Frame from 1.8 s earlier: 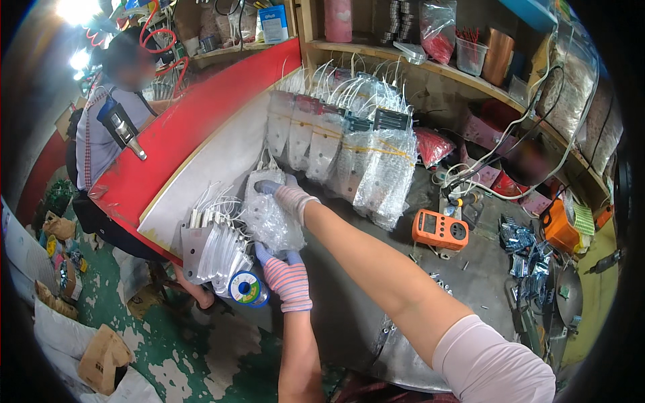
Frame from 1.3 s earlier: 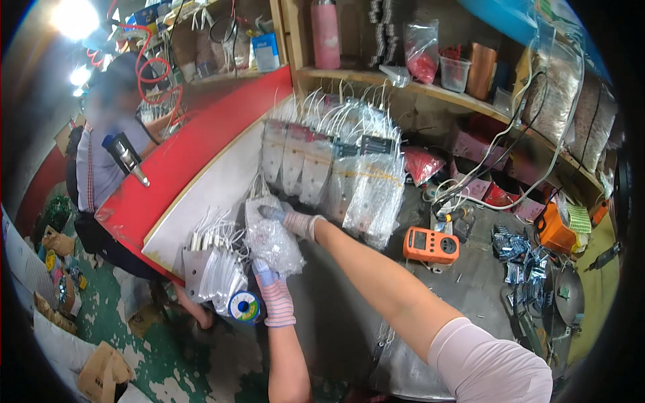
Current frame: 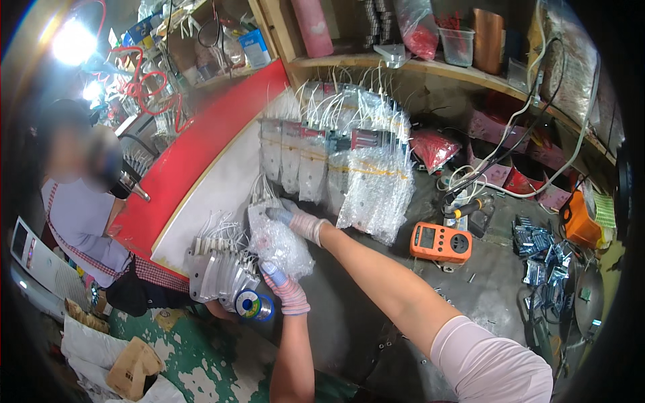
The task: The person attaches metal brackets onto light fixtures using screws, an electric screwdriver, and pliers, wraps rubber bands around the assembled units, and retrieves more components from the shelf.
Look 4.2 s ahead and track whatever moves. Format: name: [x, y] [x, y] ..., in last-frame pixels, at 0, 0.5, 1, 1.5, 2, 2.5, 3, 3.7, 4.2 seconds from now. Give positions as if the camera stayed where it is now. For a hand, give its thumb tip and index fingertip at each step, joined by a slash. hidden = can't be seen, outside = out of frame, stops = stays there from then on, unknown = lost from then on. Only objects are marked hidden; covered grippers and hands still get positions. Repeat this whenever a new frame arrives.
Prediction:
bubble-wrapped bundle of light fixtures with white wires: [278, 240] [296, 309] [318, 351] [323, 356] stops
handful of small silver screws: hidden hidden hidden hidden hidden hidden [413, 366] [398, 355] [400, 367]
left hand: [264, 267]/[260, 258] [264, 331]/[267, 308] [284, 351]/[293, 327] [241, 370]/[234, 353] [382, 352]/[383, 339] [399, 305]/[399, 299] [411, 365]/[415, 354] [388, 350]/[402, 343] [390, 365]/[401, 359]
right hand: [267, 214]/[277, 200] [291, 293]/[322, 258] [322, 343]/[363, 305] outside/[414, 384] [459, 391]/[455, 382] [478, 365]/[478, 355] [481, 328]/[485, 323] [436, 297]/[436, 287] [425, 290]/[423, 286]

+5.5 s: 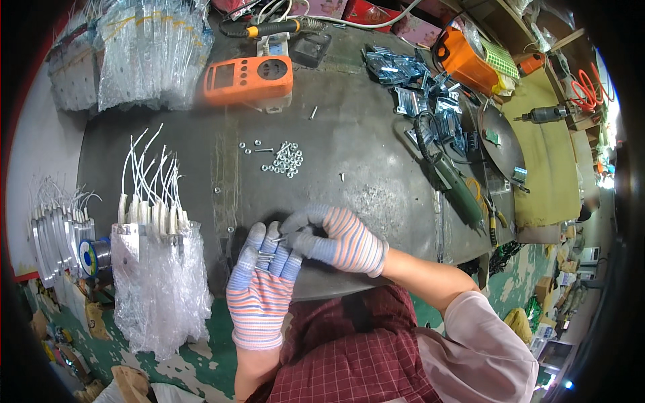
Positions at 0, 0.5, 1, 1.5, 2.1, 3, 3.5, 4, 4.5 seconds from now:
handful of small silver screws: [267, 255] [272, 255] [260, 230] [303, 193] [371, 58] [328, 0] hidden hidden hidden
left hand: [244, 256]/[258, 226] [251, 247]/[266, 225] [203, 241]/[250, 193] [191, 289]/[205, 196] [311, 230]/[314, 213] [296, 236]/[301, 222] [284, 240]/[285, 221] [289, 236]/[294, 223] [298, 227]/[302, 212]
right hand: [295, 239]/[288, 232] [291, 145]/[287, 133] [314, 205]/[282, 190] [331, 154]/[294, 148] [374, 36]/[368, 38] outside outside outside outside

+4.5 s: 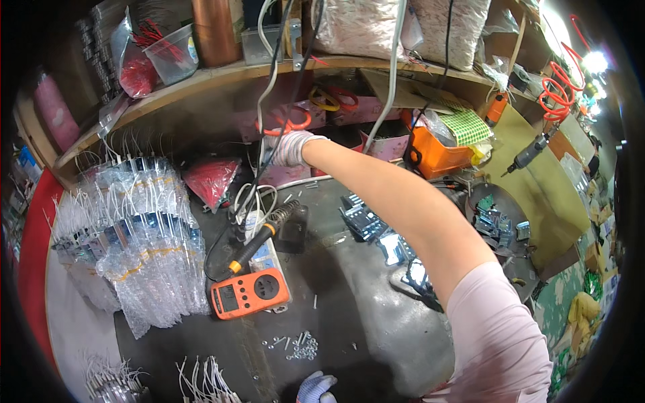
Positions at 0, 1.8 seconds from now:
right hand: [269, 158]/[273, 156] [263, 139]/[265, 134]

